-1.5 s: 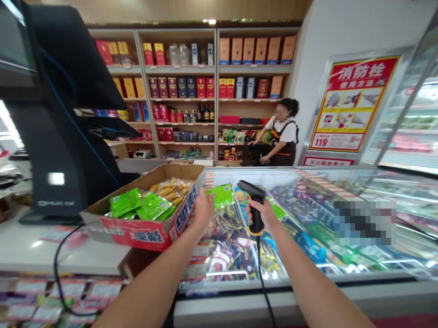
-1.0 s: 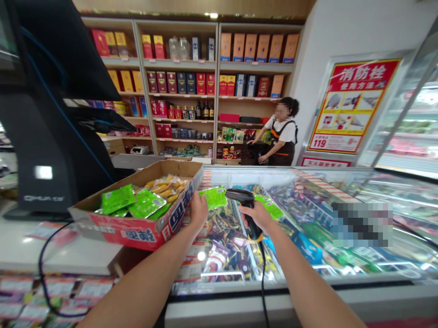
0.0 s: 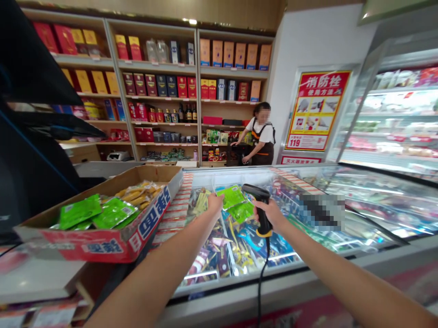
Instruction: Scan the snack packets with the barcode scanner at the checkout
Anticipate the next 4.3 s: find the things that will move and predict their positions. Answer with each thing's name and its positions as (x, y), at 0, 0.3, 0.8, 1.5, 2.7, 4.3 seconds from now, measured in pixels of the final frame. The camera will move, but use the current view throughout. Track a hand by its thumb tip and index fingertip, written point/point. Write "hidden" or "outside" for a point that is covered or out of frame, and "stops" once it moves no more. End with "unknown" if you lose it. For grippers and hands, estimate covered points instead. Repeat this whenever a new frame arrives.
black and yellow barcode scanner: (261, 206) (259, 207) (209, 206) (218, 206) (220, 207) (247, 201)
green snack packet: (114, 214) (114, 214) (114, 214) (111, 214) (181, 205) (229, 200)
left hand: (225, 194)/(224, 194) (222, 193)/(220, 188) (141, 195)/(139, 190) (111, 210)/(112, 203) (175, 198)/(176, 199) unknown
right hand: (252, 201)/(255, 206) (249, 201)/(252, 206) (201, 203)/(204, 207) (209, 203)/(213, 209) (210, 203)/(215, 211) (237, 196)/(242, 201)

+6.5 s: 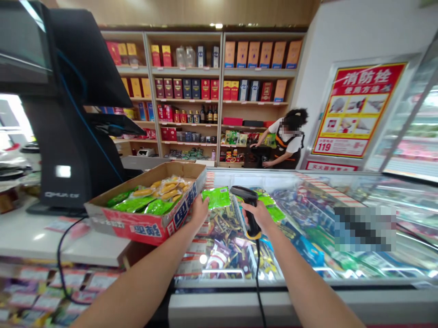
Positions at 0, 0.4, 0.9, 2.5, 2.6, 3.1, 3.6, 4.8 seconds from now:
black and yellow barcode scanner: (250, 208) (248, 209) (253, 206) (253, 205) (253, 205) (251, 205) (254, 204) (265, 197)
green snack packet: hidden hidden hidden hidden hidden (128, 173) (226, 197) (235, 197)
right hand: (241, 203)/(245, 212) (239, 208)/(244, 216) (245, 200)/(248, 207) (244, 199)/(247, 207) (244, 200)/(247, 206) (243, 200)/(246, 207) (246, 199)/(248, 205) (260, 191)/(262, 195)

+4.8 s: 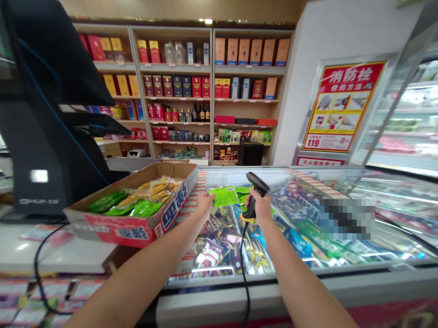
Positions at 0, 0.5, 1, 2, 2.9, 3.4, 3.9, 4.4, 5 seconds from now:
black and yellow barcode scanner: (254, 194) (262, 191) (259, 191) (234, 207) (240, 209) (254, 203) (286, 209) (259, 207) (235, 205)
green snack packet: (224, 196) (247, 191) (248, 191) (249, 192) (249, 192) hidden hidden hidden hidden
green snack packet: (146, 209) (146, 209) (146, 209) (154, 176) (204, 196) (218, 196) (259, 194) (241, 194) (241, 194)
green snack packet: hidden hidden hidden hidden (146, 209) (146, 209) (146, 209) (146, 209) (160, 206)
left hand: (217, 194)/(215, 196) (246, 197)/(240, 190) unknown
right hand: (249, 189)/(252, 192) (256, 185)/(258, 190) (255, 186)/(255, 192) (225, 204)/(228, 208) (230, 207)/(234, 212) (245, 198)/(249, 205) (276, 202)/(280, 211) (249, 201)/(253, 207) (226, 203)/(228, 204)

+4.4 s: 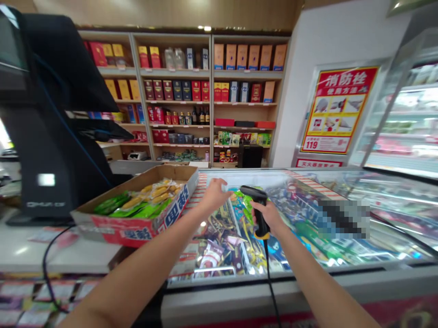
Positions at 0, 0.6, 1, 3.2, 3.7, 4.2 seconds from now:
black and yellow barcode scanner: (259, 208) (235, 207) (238, 207) (251, 198) (242, 203) (243, 204)
green snack packet: (149, 210) (163, 207) (185, 177) (229, 197) stops
left hand: (229, 191)/(226, 186) (154, 218)/(152, 216) (171, 174)/(172, 178) unknown
right hand: (249, 202)/(253, 208) (227, 204)/(229, 205) (230, 204)/(232, 205) (244, 193)/(246, 198) (235, 200)/(236, 203) (235, 200)/(237, 203)

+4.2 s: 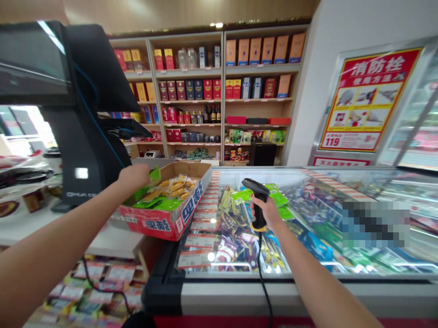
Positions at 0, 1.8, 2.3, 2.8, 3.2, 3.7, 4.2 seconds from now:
black and yellow barcode scanner: (259, 200) (251, 209) (250, 213) (273, 194) (272, 193) (263, 196) (263, 197)
green snack packet: hidden (218, 193) (229, 195) (239, 198) (247, 200) (243, 199) (243, 199)
green snack packet: hidden (176, 199) (176, 199) (176, 199) (176, 199) (176, 199) (179, 184)
right hand: (250, 196)/(252, 200) (245, 215)/(248, 217) (245, 221)/(249, 222) (265, 188)/(269, 194) (264, 189)/(267, 195) (256, 193)/(258, 197) (255, 193)/(258, 200)

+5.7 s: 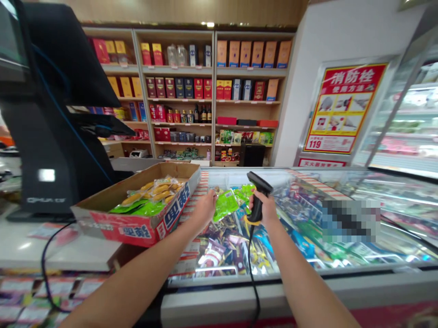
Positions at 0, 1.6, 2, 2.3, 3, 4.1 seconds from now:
black and yellow barcode scanner: (258, 194) (248, 201) (247, 202) (247, 201) (240, 207) (268, 193)
green snack packet: (149, 209) (155, 205) (151, 198) (194, 182) (209, 201) (235, 199)
left hand: (215, 196)/(216, 198) (151, 214)/(149, 206) (153, 191)/(150, 188) (190, 180)/(188, 179) (203, 199)/(207, 197) (241, 211)/(237, 196)
right hand: (253, 191)/(253, 193) (242, 198)/(242, 198) (241, 198)/(241, 199) (241, 198)/(241, 198) (232, 211)/(236, 214) (266, 185)/(267, 193)

